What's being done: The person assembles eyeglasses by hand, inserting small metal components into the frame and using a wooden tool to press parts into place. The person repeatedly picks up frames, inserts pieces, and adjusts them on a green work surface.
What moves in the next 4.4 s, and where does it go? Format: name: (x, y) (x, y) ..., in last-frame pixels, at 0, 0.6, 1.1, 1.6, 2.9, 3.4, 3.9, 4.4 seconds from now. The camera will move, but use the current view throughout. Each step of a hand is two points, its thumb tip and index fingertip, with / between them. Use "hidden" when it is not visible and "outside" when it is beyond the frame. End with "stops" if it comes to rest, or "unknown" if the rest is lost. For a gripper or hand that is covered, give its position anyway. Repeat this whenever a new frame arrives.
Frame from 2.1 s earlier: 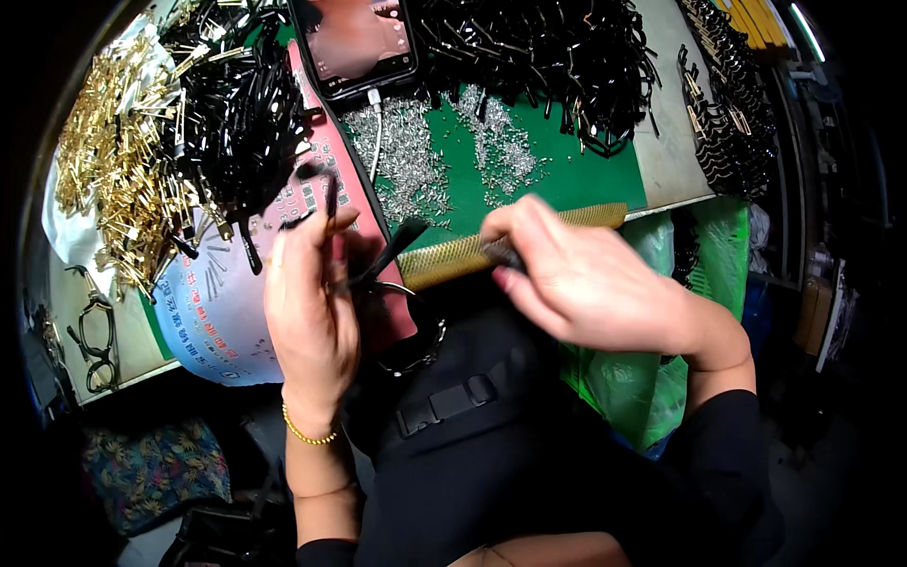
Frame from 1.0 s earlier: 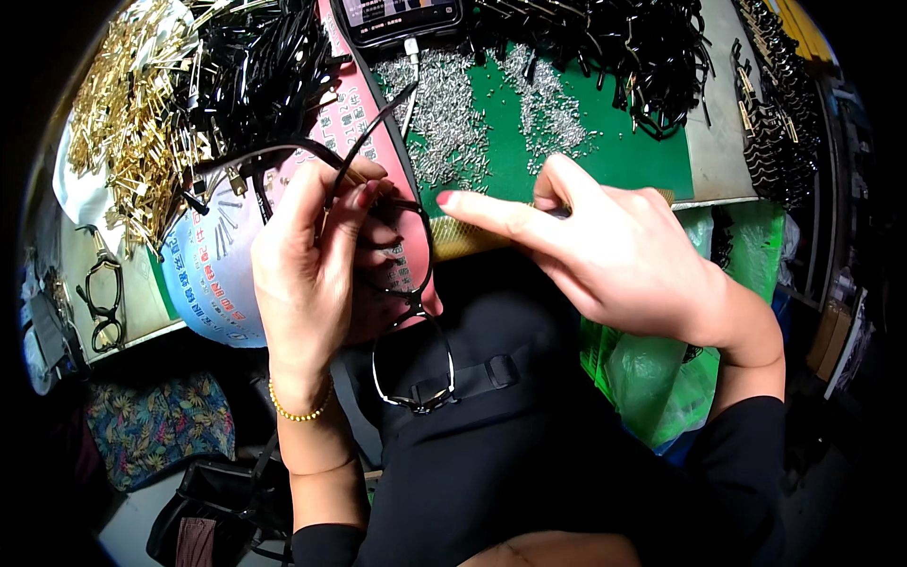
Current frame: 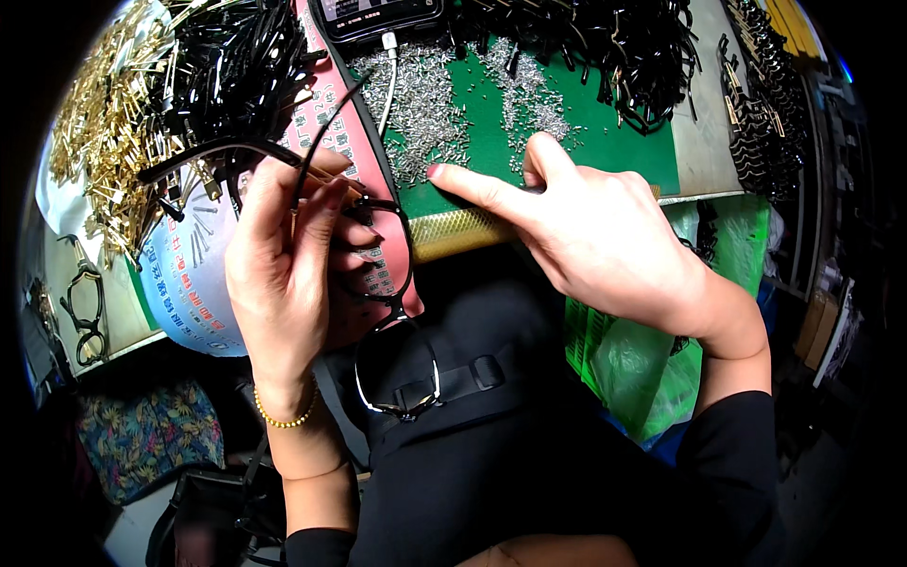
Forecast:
black electric screwdriver: (536, 191) (488, 210) (480, 212) (483, 205) (486, 206) (485, 196) (471, 191) (556, 183)
black eyeglass frame: (390, 309) (395, 308) (396, 310) (398, 307) (397, 316) (396, 312) (398, 317) (354, 197)
black and gold temple arm: (234, 143) (247, 166) (303, 226) (283, 178) (308, 234) (290, 106) (300, 117) (195, 41)
black and gold temple arm: (320, 133) (352, 146) (399, 157) (372, 159) (410, 158) (373, 131) (379, 131) (258, 45)
left hand: (328, 193)/(334, 163) (337, 200)/(347, 182) (341, 220)/(359, 192) (333, 211)/(338, 187) (352, 222)/(363, 189) (349, 195)/(342, 179) (354, 194)/(354, 181) (273, 74)/(276, 41)
right hand: (530, 217)/(456, 176) (508, 239)/(412, 216) (493, 244)/(408, 217) (497, 241)/(423, 210) (490, 235)/(409, 215) (488, 225)/(398, 201) (445, 235)/(410, 183) (540, 212)/(494, 175)

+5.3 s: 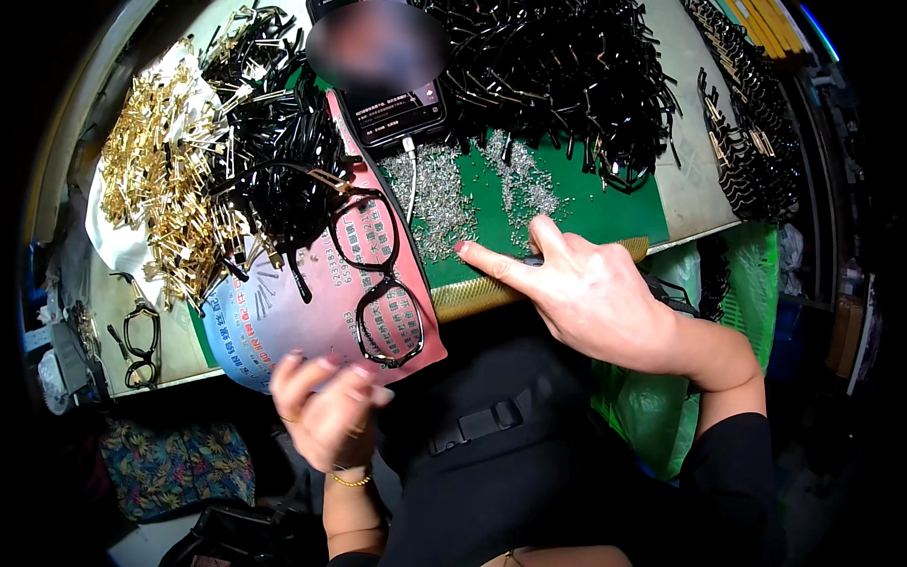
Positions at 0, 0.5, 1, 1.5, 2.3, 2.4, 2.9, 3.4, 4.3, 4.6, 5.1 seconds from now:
black electric screwdriver: (533, 261) (518, 289) hidden hidden (470, 308) (529, 272) (589, 261) (578, 263) (692, 142) (693, 169) (630, 256)
black eyeglass frame: (385, 276) (372, 231) (373, 230) (369, 231) (379, 229) (361, 267) (153, 387) (146, 370) (136, 337) stops
black and gold temple arm: (281, 167) (240, 133) (226, 127) (211, 153) hidden hidden hidden hidden hidden hidden hidden
black and gold temple arm: (322, 306) (342, 381) (347, 398) (331, 426) (343, 368) hidden hidden hidden hidden hidden hidden
black and gold temple arm: hidden hidden hidden hidden hidden hidden hidden hidden hidden (678, 149) (561, 245)
gold metal hinge piece: hidden hidden hidden hidden hidden hidden hidden hidden (223, 300) (282, 269) (474, 313)
left hand: (369, 377)/(360, 385) (403, 332)/(381, 333) (390, 333)/(383, 326) (383, 341)/(379, 331) (391, 320)/(385, 318) (420, 376)/(409, 384) (150, 293)/(143, 302) (170, 290)/(159, 284) (237, 302)/(240, 289) (292, 302)/(292, 265) (470, 339)/(481, 316)
right hand: (547, 280)/(475, 245) (514, 315)/(446, 291) (493, 318)/(427, 307) (494, 319)/(427, 308) (476, 312)/(458, 280) (505, 289)/(490, 258) (586, 207)/(552, 221) (551, 257)/(540, 255) (676, 144)/(685, 147) (678, 166)/(687, 163) (559, 288)/(569, 266)

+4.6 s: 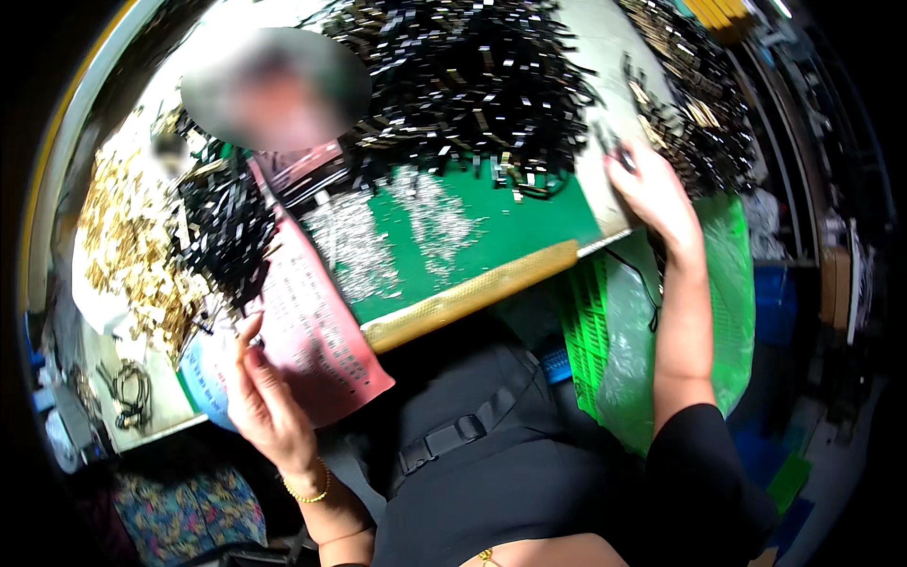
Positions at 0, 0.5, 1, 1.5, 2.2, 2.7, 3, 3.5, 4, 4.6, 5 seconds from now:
black electric screwdriver: (625, 159) (525, 271) (485, 283) (493, 302) (470, 278) (462, 276) (455, 274) (447, 311) (436, 326) (285, 314) (408, 269)
black and gold temple arm: (607, 142) (458, 272) (457, 282) (472, 305) (385, 249) (354, 268) (359, 267) (378, 249) (394, 274) (202, 330) (254, 362)
black and gold temple arm: hidden hidden hidden hidden hidden hidden hidden hidden hidden (266, 305) (359, 282)
gold metal hinge piece: (238, 323) (403, 342) (418, 340) (436, 345) (397, 298) (367, 320) (370, 318) (377, 305) (380, 316) hidden hidden
left hand: (250, 351)/(247, 318) (401, 366)/(412, 344) (415, 363)/(422, 341) (436, 357)/(441, 349) (405, 310)/(405, 281) (373, 326)/(385, 312) (375, 324)/(386, 309) (386, 319)/(386, 294) (374, 332)/(362, 302) (214, 334)/(205, 322) (218, 303)/(216, 309)
right hand: (607, 160)/(619, 154) (462, 311)/(469, 289) (431, 295)/(434, 284) (437, 327)/(437, 317) (504, 284)/(459, 264) (497, 282)/(450, 260) (494, 281)/(445, 260) (437, 322)/(402, 290) (428, 347)/(406, 295) (314, 318)/(297, 297) (376, 305)/(354, 280)

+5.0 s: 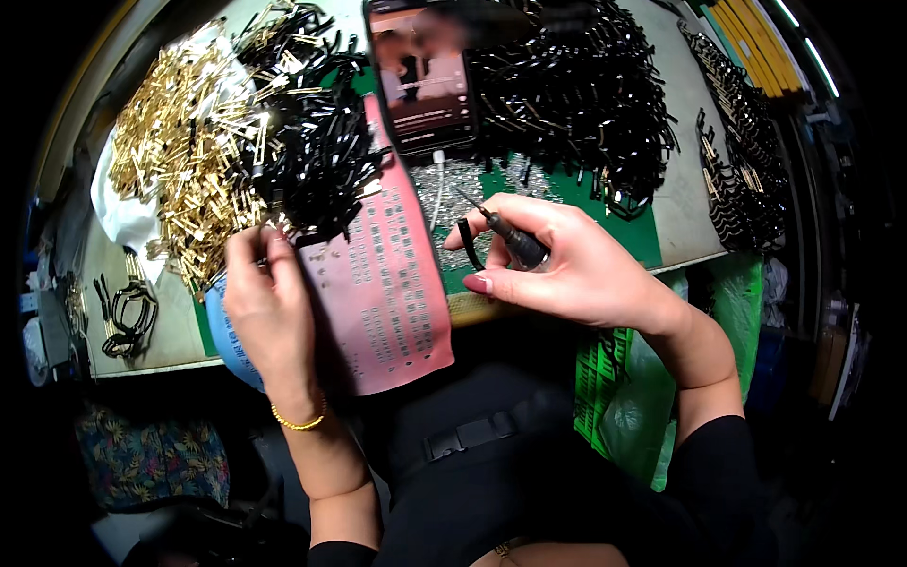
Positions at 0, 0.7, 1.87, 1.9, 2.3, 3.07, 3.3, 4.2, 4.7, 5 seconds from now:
black electric screwdriver: (524, 247) (578, 315) (551, 283) (551, 281) (547, 288) (535, 302) (548, 328) (486, 287) (561, 267) (561, 266)
black eyeglass frame: hidden hidden hidden hidden hidden hidden hidden (486, 314) (436, 304) (423, 284)
black and gold temple arm: (307, 309) (455, 399) (444, 304) (446, 298) (403, 323) (437, 329) (482, 353) (266, 384) (378, 222) (253, 326)
black and gold temple arm: (469, 248) (490, 318) (482, 233) (486, 230) (435, 236) (459, 230) (475, 251) (214, 314) (460, 215) (225, 252)
gold metal hinge piece: (269, 227) (471, 325) (483, 287) (487, 284) (446, 290) (452, 283) (457, 291) (283, 309) (277, 280) (274, 262)
left hand: (272, 237)/(265, 243) (464, 339)/(463, 321) (489, 298)/(493, 278) (495, 298)/(498, 277) (458, 298)/(462, 285) (453, 300)/(458, 268) (450, 305)/(458, 275) (308, 311)/(306, 269) (396, 273)/(422, 235) (302, 263)/(299, 228)
right hand: (485, 274)/(460, 245) (536, 339)/(505, 314) (575, 293)/(542, 264) (574, 292)/(541, 263) (576, 292)/(543, 263) (519, 303)/(488, 275) (520, 321)/(498, 283) (449, 314)/(427, 298) (551, 289)/(514, 259) (552, 290)/(513, 259)

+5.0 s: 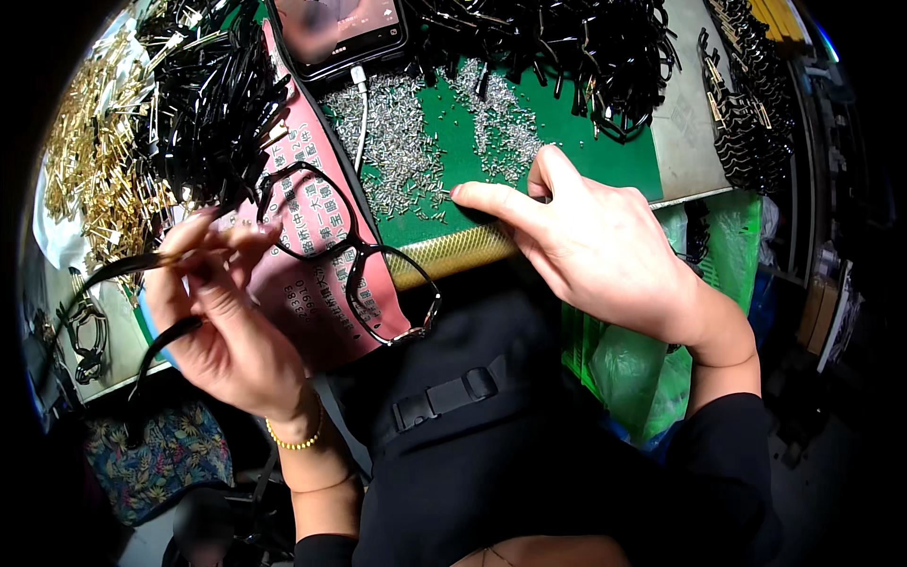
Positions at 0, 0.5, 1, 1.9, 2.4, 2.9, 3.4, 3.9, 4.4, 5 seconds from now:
black electric screwdriver: (541, 201) (534, 206) (463, 234) (454, 230) (447, 234) (444, 215) (513, 227) (522, 213) (522, 218) hidden
black eyeglass frame: (354, 244) (374, 315) (370, 340) (372, 347) (370, 350) (374, 350) (327, 216) (327, 216) (311, 192) (313, 186)
black and gold temple arm: (159, 344) (272, 197) (306, 211) (325, 185) (328, 188) (336, 195) (150, 185) (197, 322) (335, 400) (287, 380)
black and gold temple arm: (106, 272) (204, 167) (242, 182) (256, 158) (264, 153) (276, 158) (186, 92) (186, 92) (166, 80) (154, 67)
left hand: (196, 252)/(190, 206) (285, 208)/(286, 187) (317, 236)/(323, 212) (325, 226)/(327, 210) (326, 221)/(323, 206) (328, 227)/(325, 212) (165, 180)/(158, 140) (217, 310)/(209, 286) (367, 313)/(347, 321) (329, 301)/(321, 303)
right hand: (531, 231)/(476, 194) (523, 235)/(443, 195) (484, 266)/(399, 238) (464, 255)/(374, 234) (466, 247)/(375, 238) (414, 263)/(386, 209) (534, 242)/(491, 203) (519, 242)/(448, 205) (530, 241)/(446, 204) (466, 283)/(374, 268)

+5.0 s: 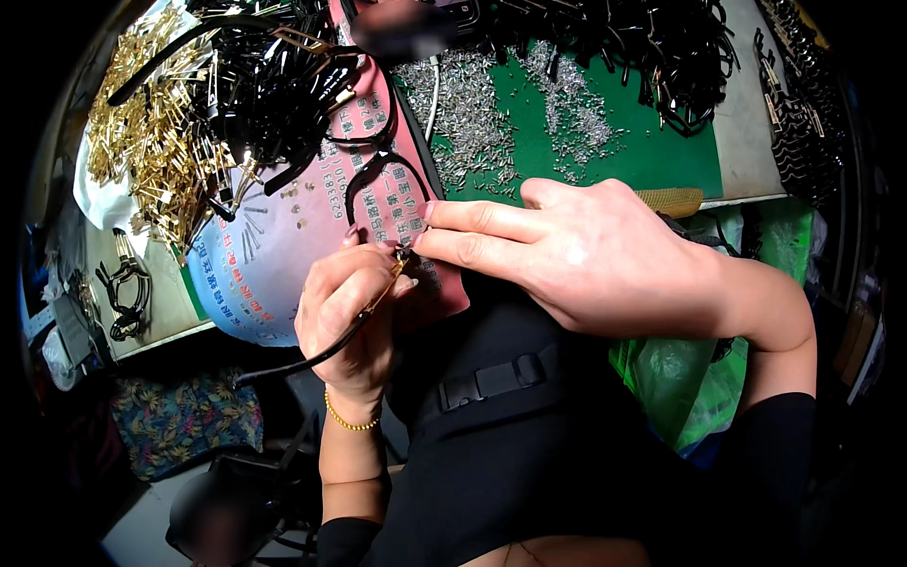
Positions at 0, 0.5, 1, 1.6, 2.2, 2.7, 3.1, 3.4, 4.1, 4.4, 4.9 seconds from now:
black electric screwdriver: hidden hidden hidden hidden (499, 233) (597, 239) (612, 233) (610, 232) (743, 119) (724, 79) (762, 227)
black eyeglass frame: (383, 152) (380, 146) (377, 147) (377, 143) (384, 141) (168, 346) (136, 341) (129, 298) stops
black and gold temple arm: (337, 344) (318, 320) (372, 372) (362, 370) (356, 322) hidden hidden hidden hidden hidden hidden
black and gold temple arm: (220, 26) (211, 49) (205, 47) (205, 44) (243, 56) hidden hidden hidden hidden hidden hidden
gold metal hinge piece: hidden hidden hidden hidden hidden hidden hidden hidden hidden (181, 184) (445, 230)
black plastic temple tip: hidden hidden hidden hidden hidden hidden hidden hidden hidden (709, 67) (753, 180)
left hand: (389, 270)/(382, 270) (383, 258)/(382, 239) (398, 261)/(391, 260) (393, 261)/(387, 260) (397, 247)/(396, 236) (137, 264)/(147, 269) (135, 257)/(129, 291) (135, 220)/(114, 208) (81, 253)/(84, 205) (189, 213)/(180, 175) (442, 258)/(457, 220)
right hand: (529, 262)/(440, 238) (520, 261)/(445, 236) (520, 262)/(446, 236) (482, 255)/(452, 224) (510, 252)/(500, 207) (571, 190)/(548, 193) (606, 187)/(570, 189) (602, 203)/(564, 202) (736, 111)/(736, 106) (712, 81)/(717, 82) (721, 183)/(722, 170)

